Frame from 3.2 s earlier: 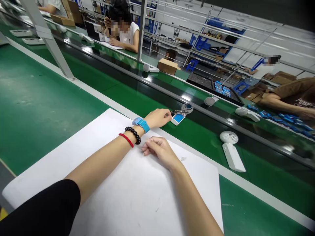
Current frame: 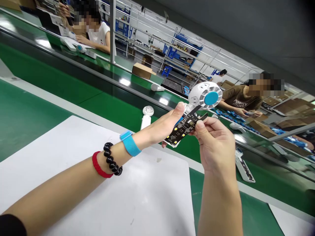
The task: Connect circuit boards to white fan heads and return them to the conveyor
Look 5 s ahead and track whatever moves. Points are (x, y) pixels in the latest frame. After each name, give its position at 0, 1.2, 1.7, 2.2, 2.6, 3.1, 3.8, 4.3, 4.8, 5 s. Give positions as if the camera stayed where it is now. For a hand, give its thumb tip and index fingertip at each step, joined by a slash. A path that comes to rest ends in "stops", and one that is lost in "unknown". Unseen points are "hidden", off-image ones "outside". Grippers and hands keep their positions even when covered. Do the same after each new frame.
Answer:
white handheld fan with circuit board: (191, 115) (212, 106) (209, 109) (210, 116) (202, 110) (194, 97) (201, 113) (206, 121) (204, 123) (182, 122)
right hand: (196, 120)/(197, 122) (186, 132)/(186, 118) (182, 138)/(188, 113) (184, 139)/(178, 124) (183, 137)/(178, 124) (180, 128)/(178, 115) (190, 120)/(189, 114) (203, 114)/(198, 111) (199, 114)/(196, 114) (195, 113)/(176, 118)

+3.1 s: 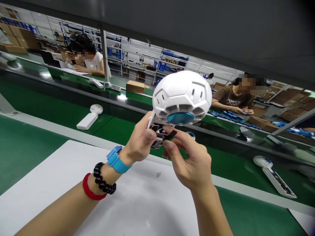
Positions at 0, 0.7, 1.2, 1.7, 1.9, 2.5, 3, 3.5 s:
white handheld fan with circuit board: (172, 113) (185, 124) (193, 130) (192, 132) (172, 134) (158, 127) (149, 119) (161, 128)
left hand: (151, 129)/(170, 119) (173, 128)/(178, 119) (186, 156)/(181, 150) (189, 158)/(183, 152) (179, 133)/(176, 137) (171, 122)/(166, 121) (159, 112)/(154, 115) (139, 108)/(138, 112)
right hand: (166, 142)/(161, 131) (177, 132)/(175, 126) (188, 124)/(186, 121) (185, 124)/(185, 124) (181, 124)/(167, 130) (165, 131)/(159, 121) (145, 145)/(150, 126) (157, 141)/(157, 139)

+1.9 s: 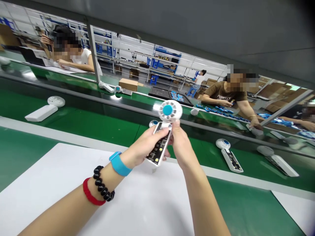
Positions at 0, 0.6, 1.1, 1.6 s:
white handheld fan with circuit board: (164, 130) (149, 124) (140, 116) (155, 125)
left hand: (170, 128)/(168, 132) (161, 118)/(157, 118) (149, 109)/(145, 112) (131, 106)/(130, 110)
right hand: (171, 119)/(159, 126) (156, 127)/(150, 117) (137, 142)/(143, 123) (151, 138)/(150, 136)

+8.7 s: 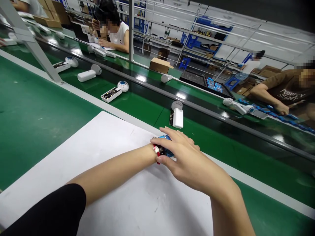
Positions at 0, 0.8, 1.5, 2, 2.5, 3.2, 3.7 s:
left hand: (174, 150)/(186, 133) (191, 123)/(188, 123) (183, 105)/(181, 112) (190, 114)/(188, 119) (193, 116)/(190, 123) stops
right hand: (160, 156)/(149, 144) (190, 119)/(194, 107) (149, 135)/(136, 137) (149, 145)/(138, 128) (146, 145)/(135, 131) (147, 147)/(137, 134) (148, 146)/(146, 150)

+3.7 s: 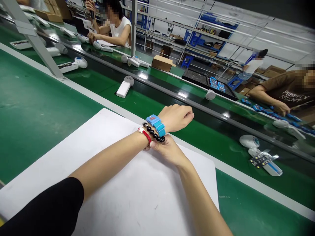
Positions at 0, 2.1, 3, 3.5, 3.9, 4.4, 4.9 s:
white handheld fan with circuit board: (260, 155) (260, 155) (260, 155) (192, 122) (185, 113) (187, 94) (199, 108)
left hand: (192, 114)/(189, 120) (204, 176)/(192, 174) (207, 175)/(202, 175) (192, 144)/(195, 142) (181, 118)/(181, 117) (189, 105)/(186, 104) (183, 107)/(193, 118)
right hand: (148, 142)/(146, 146) (150, 135)/(148, 138) (154, 133)/(152, 137) (192, 134)/(197, 128) (197, 121)/(190, 125) (201, 110)/(195, 110) (204, 112)/(203, 116)

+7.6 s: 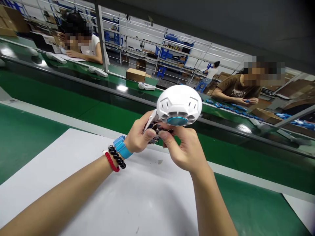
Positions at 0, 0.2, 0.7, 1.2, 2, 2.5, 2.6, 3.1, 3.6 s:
white handheld fan with circuit board: (170, 117) (167, 114) (169, 117) (174, 119) (182, 122) (149, 123) (148, 122) (148, 120) (147, 119)
left hand: (152, 132)/(165, 121) (151, 126)/(165, 118) (158, 122)/(161, 129) (171, 126)/(168, 129) (180, 145)/(173, 136) (161, 114)/(157, 118) (160, 114)/(156, 117) (158, 111)/(153, 114) (156, 111)/(151, 114)
right hand: (161, 133)/(156, 132) (159, 131)/(165, 126) (163, 122)/(163, 120) (172, 118)/(172, 117) (175, 114)/(175, 115) (153, 121)/(152, 114) (153, 122)/(153, 113) (150, 123)/(154, 115) (141, 140)/(145, 124)

